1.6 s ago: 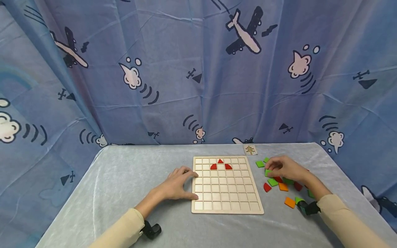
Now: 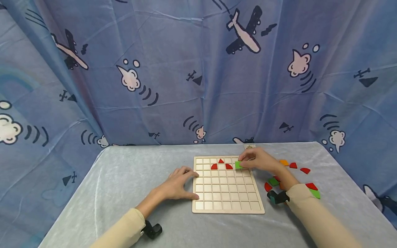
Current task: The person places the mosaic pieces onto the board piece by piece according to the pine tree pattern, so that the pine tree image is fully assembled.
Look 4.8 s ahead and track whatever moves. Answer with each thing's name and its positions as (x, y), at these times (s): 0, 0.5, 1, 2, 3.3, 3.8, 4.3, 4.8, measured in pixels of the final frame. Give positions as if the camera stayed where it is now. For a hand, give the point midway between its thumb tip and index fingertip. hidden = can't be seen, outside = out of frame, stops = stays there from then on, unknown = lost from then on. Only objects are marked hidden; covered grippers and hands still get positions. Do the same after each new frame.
green square tile: (239, 165) (228, 166) (224, 165) stops
right hand: (245, 163) (236, 164) (231, 163) (229, 164) (240, 162) (255, 162) (270, 165) (279, 170)

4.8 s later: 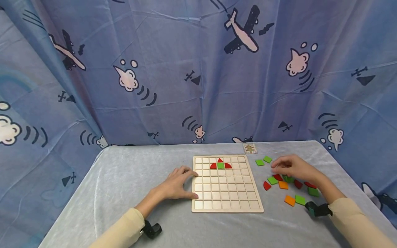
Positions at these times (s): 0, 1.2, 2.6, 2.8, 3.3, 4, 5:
orange square tile: (283, 185) (283, 185) (276, 180) (269, 176) (252, 173) (235, 173) (222, 172)
right hand: (278, 169) (289, 184) (281, 177) (274, 173) (258, 170) (241, 171) (229, 169)

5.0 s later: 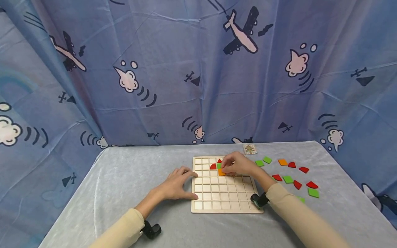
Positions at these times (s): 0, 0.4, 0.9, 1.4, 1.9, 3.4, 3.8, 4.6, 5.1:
right hand: (229, 170) (229, 171) (230, 171) (239, 168) (252, 163) (265, 162) stops

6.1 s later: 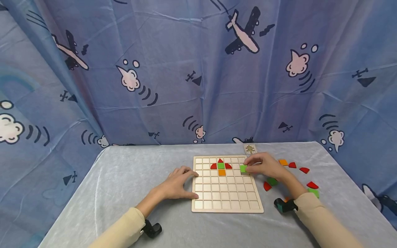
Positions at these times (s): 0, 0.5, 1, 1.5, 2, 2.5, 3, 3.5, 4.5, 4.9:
green square tile: (244, 168) (231, 169) (221, 171) (216, 171) stops
right hand: (251, 167) (238, 168) (228, 169) (223, 169) (222, 170) (222, 170) (222, 170) (235, 165) (272, 170) (278, 177)

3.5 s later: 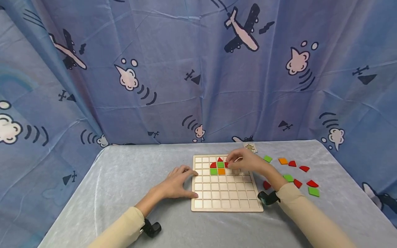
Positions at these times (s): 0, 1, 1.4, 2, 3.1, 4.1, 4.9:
green square tile: (272, 180) (272, 180) (272, 180) (272, 180) (274, 179) (262, 170) (245, 170)
right hand: (234, 164) (271, 169) (277, 176) (279, 179) (281, 180) (269, 170) (253, 168)

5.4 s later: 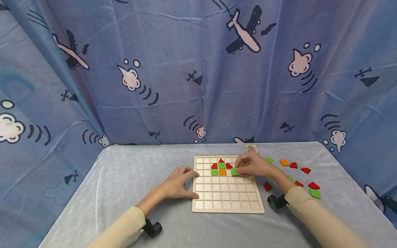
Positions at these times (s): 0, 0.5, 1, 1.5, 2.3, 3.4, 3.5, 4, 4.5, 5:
right hand: (243, 170) (239, 170) (238, 171) (242, 169) (263, 170) (271, 184) (271, 185) (272, 186) (274, 187) (271, 183)

